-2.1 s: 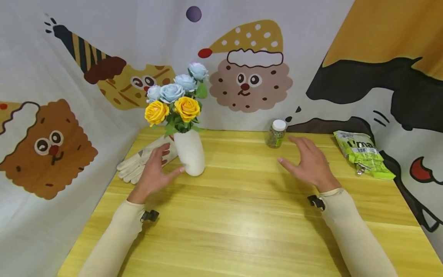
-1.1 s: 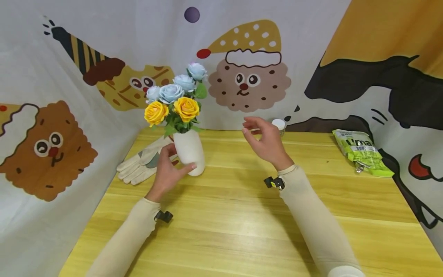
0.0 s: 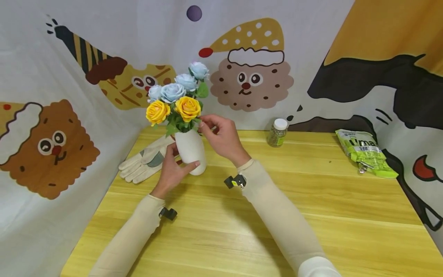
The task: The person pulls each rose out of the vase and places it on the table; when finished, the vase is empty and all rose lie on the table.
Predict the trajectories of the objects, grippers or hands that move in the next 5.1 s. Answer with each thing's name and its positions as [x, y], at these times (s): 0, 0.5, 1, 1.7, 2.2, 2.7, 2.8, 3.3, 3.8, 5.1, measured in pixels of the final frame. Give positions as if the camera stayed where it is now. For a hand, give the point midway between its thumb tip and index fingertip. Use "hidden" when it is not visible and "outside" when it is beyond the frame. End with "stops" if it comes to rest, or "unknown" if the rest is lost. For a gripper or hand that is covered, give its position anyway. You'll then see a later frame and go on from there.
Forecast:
yellow rose: [188, 109] [186, 111] [183, 114] [192, 111] [186, 110] [200, 87] [208, 83] [238, 74] [282, 77] [273, 117]
right hand: [199, 122] [189, 127] [186, 127] [191, 122] [191, 122] [199, 106] [205, 102] [226, 94] [257, 92] [269, 136]

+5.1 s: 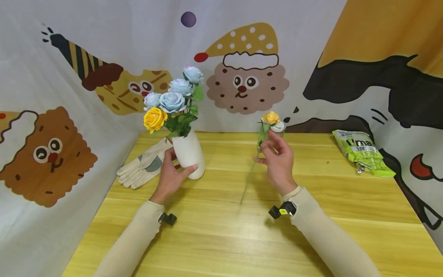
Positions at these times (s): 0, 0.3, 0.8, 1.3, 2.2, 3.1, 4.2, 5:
yellow rose: [270, 119] [269, 131] [268, 147] [261, 155] [228, 155] [224, 158] stops
right hand: [266, 138] [269, 149] [271, 163] [267, 168] [232, 170] [230, 170] [206, 109] [190, 102]

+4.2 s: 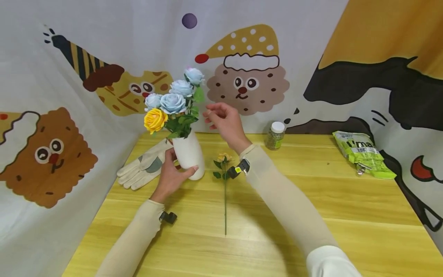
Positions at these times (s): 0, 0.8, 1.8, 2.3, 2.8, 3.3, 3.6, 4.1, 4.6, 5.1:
light blue rose: [194, 76] [189, 79] [201, 72] [216, 59] [251, 63] [283, 76] [278, 85] [262, 102] [247, 119] [242, 140]
right hand: [207, 110] [191, 103] [193, 104] [203, 92] [227, 86] [254, 91] [256, 105] [253, 125] [246, 143] [243, 162]

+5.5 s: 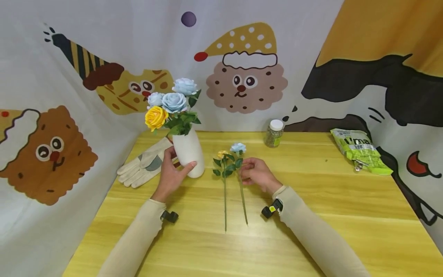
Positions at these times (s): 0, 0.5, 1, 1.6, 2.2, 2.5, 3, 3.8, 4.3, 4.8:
light blue rose: [184, 86] [184, 86] [184, 86] [184, 86] [184, 86] [184, 86] [184, 86] [184, 86] [186, 86] [200, 75]
right hand: [242, 168] [242, 172] [240, 173] [244, 163] [238, 142] [232, 131] [213, 110] [192, 106] [186, 108] [195, 96]

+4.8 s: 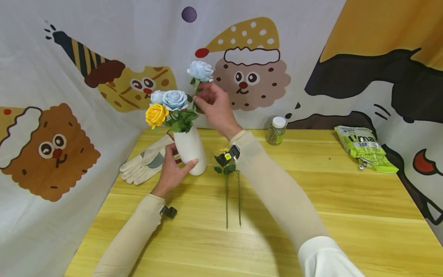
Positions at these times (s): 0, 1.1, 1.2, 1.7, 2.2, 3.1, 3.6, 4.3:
light blue rose: [200, 72] [236, 59] [240, 60] [234, 53] [270, 60] [305, 101] [286, 116] [264, 135]
right hand: [196, 93] [222, 77] [225, 78] [219, 72] [245, 73] [284, 109] [274, 129] [263, 150]

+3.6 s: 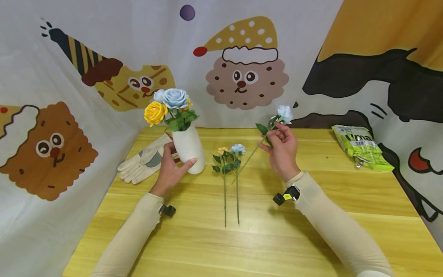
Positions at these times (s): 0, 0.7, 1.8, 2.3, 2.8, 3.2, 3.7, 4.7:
light blue rose: [284, 115] [262, 134] [252, 148] [254, 148] stops
right hand: [273, 128] [262, 149] [254, 163] [255, 164] [257, 161] [254, 153] [240, 139] [200, 108]

